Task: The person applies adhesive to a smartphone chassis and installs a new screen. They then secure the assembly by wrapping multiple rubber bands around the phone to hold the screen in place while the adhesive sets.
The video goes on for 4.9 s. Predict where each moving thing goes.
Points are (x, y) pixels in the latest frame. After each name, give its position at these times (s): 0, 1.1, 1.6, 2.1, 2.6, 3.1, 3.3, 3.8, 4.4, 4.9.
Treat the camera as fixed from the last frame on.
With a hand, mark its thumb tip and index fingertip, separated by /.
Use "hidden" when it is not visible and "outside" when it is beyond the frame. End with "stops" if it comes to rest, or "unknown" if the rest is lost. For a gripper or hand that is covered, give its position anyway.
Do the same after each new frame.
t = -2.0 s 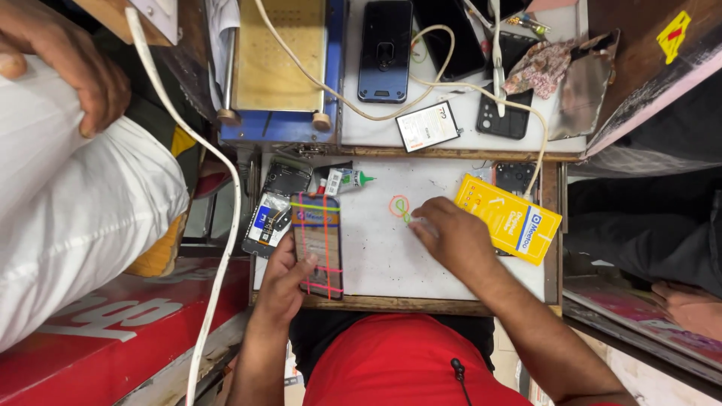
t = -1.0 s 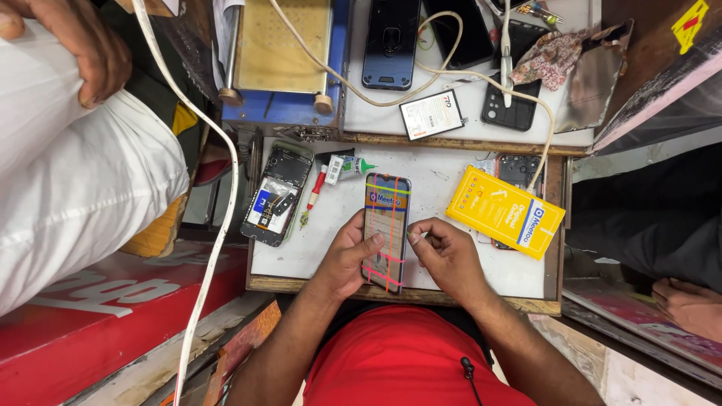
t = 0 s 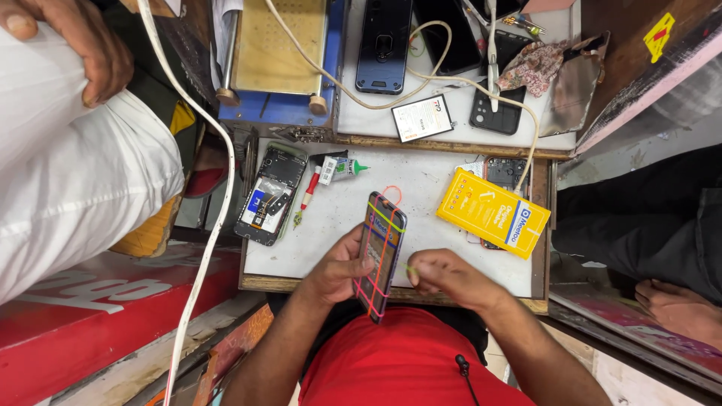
smartphone wrapped in rubber bands: (379, 255) (408, 232) (400, 231) (399, 217) (391, 238) (399, 239) (405, 230) (406, 236) (398, 237) (404, 228)
green rubber band: (411, 272) hidden hidden (392, 221) (391, 225) (401, 227) (406, 221) (408, 226) (401, 228) (405, 217)
left hand: (371, 262)/(388, 235) (380, 247)/(397, 231) (377, 241)/(375, 222) (383, 236)/(380, 215) (382, 244)/(394, 222) (396, 242)/(405, 222) (391, 240)/(381, 204) (389, 239)/(379, 213) (400, 248)/(387, 198) (388, 234)/(371, 211)
right hand: (426, 255)/(417, 273) (442, 260)/(420, 225) (510, 208)/(459, 207) (401, 277)/(407, 262) (419, 242)/(421, 230) (427, 243)/(428, 236) (439, 231)/(444, 204) (445, 233)/(434, 208) (431, 246)/(430, 229) (437, 241)/(438, 232)

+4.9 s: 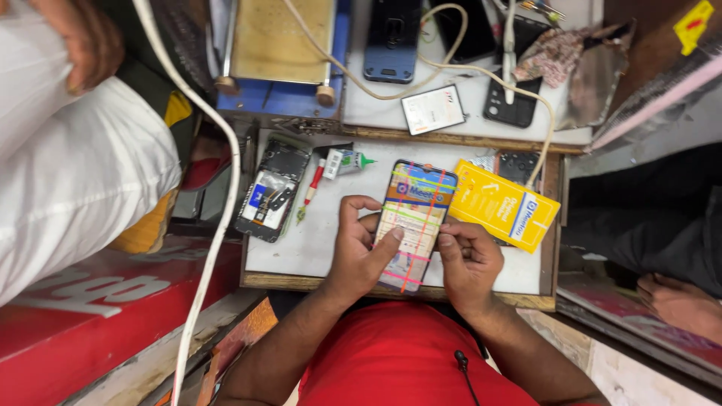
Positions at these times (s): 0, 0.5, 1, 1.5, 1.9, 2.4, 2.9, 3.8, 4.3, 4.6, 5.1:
smartphone wrapped in rubber bands: (412, 227) (407, 239) (411, 243) (429, 213) (417, 220) (391, 225) (395, 206) (409, 229) (422, 210) (411, 216) (415, 216)
green rubber band: (414, 215) (410, 226) (414, 231) (427, 220) (437, 215) (406, 233) (405, 228) (407, 251) (400, 226) (393, 225) (403, 218)
left hand: (396, 233)/(378, 208) (394, 235)/(391, 207) (397, 237)/(396, 209) (418, 244)/(405, 210) (381, 231)/(372, 208) (377, 230)/(363, 206) (377, 218)/(354, 171) (390, 237)/(384, 191) (386, 236)/(384, 214) (376, 238)/(376, 217) (371, 234)/(366, 208)
right hand: (445, 240)/(447, 232) (438, 257)/(445, 235) (435, 257)/(437, 247) (451, 215)/(439, 201) (451, 223)/(459, 196) (420, 240)/(424, 218) (415, 245)/(414, 225) (440, 234)/(452, 194) (457, 204)/(460, 174) (456, 208)/(452, 180) (481, 211)/(467, 196)

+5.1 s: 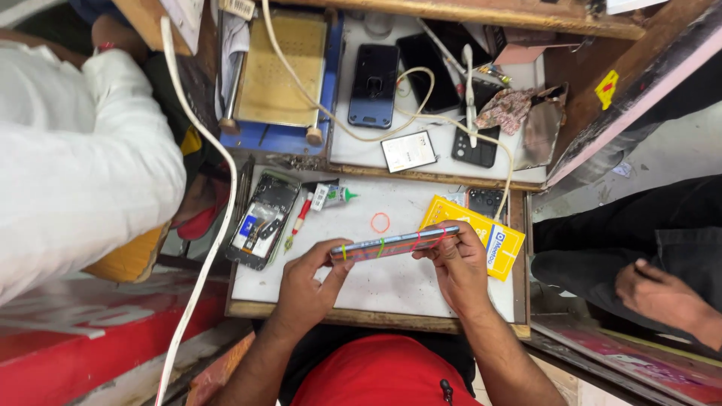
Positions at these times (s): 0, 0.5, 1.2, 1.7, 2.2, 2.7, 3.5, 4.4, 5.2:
smartphone wrapped in rubber bands: (393, 245) (380, 249) (383, 279) (385, 278) (422, 247) (419, 235) (422, 238) (415, 269) (407, 256)
green rubber band: (381, 247) (367, 250) (373, 275) (385, 277) (422, 241) (422, 222) (422, 233) (414, 271) (411, 247)
left hand: (352, 262)/(347, 239) (325, 258)/(340, 240) (344, 275)/(348, 252) (370, 265)/(374, 227) (386, 306)/(375, 262) (400, 304)/(387, 289) (385, 301)/(376, 280) (382, 294)/(381, 271) (395, 306)/(385, 250)
right hand: (451, 239)/(439, 227) (457, 243)/(429, 225) (442, 280)/(404, 273) (416, 270)/(379, 267) (449, 245)/(399, 240) (453, 235)/(399, 233) (464, 241)/(399, 229) (444, 267)/(446, 241) (433, 243)/(421, 233)

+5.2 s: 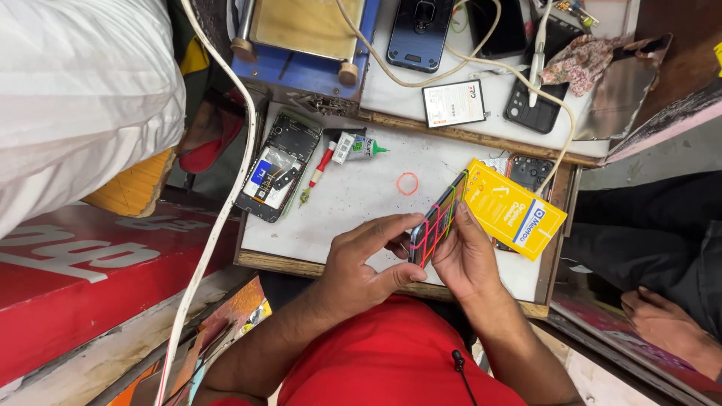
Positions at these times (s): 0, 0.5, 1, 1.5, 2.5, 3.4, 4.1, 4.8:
smartphone wrapped in rubber bands: (438, 220) (430, 213) (440, 202) (441, 203) (445, 202) (441, 205) (438, 205) (437, 213)
left hand: (424, 281)/(419, 215) (375, 245)/(380, 191) (386, 247)/(388, 204) (384, 238)/(391, 208) (399, 255)/(403, 217) (410, 264)/(403, 218) (411, 268)/(403, 220) (412, 269)/(405, 225)
right hand: (466, 206)/(452, 192) (499, 209)/(465, 195) (520, 214)/(487, 172) (523, 217)/(486, 174) (524, 211)/(489, 166) (456, 232)/(490, 171) (460, 242)/(464, 187) (460, 238)/(468, 194)

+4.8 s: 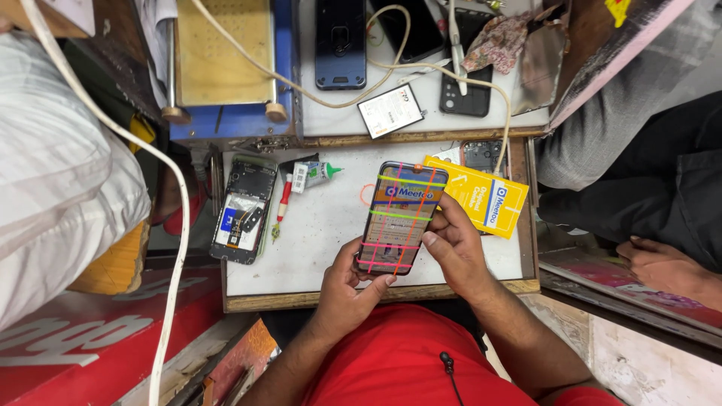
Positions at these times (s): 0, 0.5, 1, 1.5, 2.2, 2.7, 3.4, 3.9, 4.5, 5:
smartphone wrapped in rubber bands: (400, 219) (408, 232) (412, 241) (414, 223) (617, 196) outside outside outside outside (493, 185)
green rubber band: (400, 217) (407, 233) (414, 240) (426, 216) (652, 196) outside outside outside outside (502, 209)
left hand: (390, 277)/(375, 237) (385, 277)/(377, 239) (388, 287)/(384, 248) (373, 273)/(372, 239) (390, 244)/(394, 223) (388, 237)/(389, 224) (388, 240)/(391, 229) (387, 249)/(392, 240) (381, 206)/(376, 204) (374, 203)/(380, 182)
right hand: (426, 238)/(424, 193) (460, 220)/(447, 191) (463, 222)/(449, 203) (484, 210)/(459, 191) (652, 211)/(656, 194) outside outside outside (680, 264)/(700, 243) (488, 230)/(493, 204)

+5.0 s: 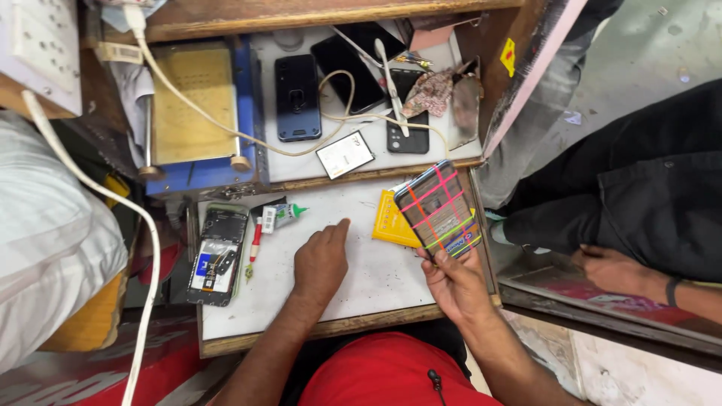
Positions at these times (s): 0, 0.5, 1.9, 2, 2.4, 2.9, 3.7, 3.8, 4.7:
smartphone wrapped in rubber bands: (438, 212) (384, 238) (375, 292) (369, 284) (340, 273) (320, 247) (376, 268) (367, 276) (346, 269)
green rubber band: (449, 232) (398, 254) (374, 315) (371, 304) (351, 280) hidden hidden hidden (358, 285)
orange rubber band: (331, 230) (328, 231) (411, 251) (406, 236) (356, 311) (390, 301) (381, 257) (377, 259) (348, 267)
left hand: (338, 241)/(341, 221) (333, 253)/(342, 241) (364, 278)/(375, 268) (366, 276)/(371, 266) (329, 262)/(324, 248) (305, 239)/(296, 223) (375, 278)/(368, 250) (372, 280)/(362, 252) (328, 253)/(324, 233)
right hand: (439, 253)/(442, 229) (393, 276)/(389, 250) (417, 244)/(404, 231) (412, 253)/(399, 221) (358, 312)/(344, 283) (431, 244)/(385, 246) (398, 268)/(379, 257) (390, 264)/(383, 256) (390, 218)/(363, 212)

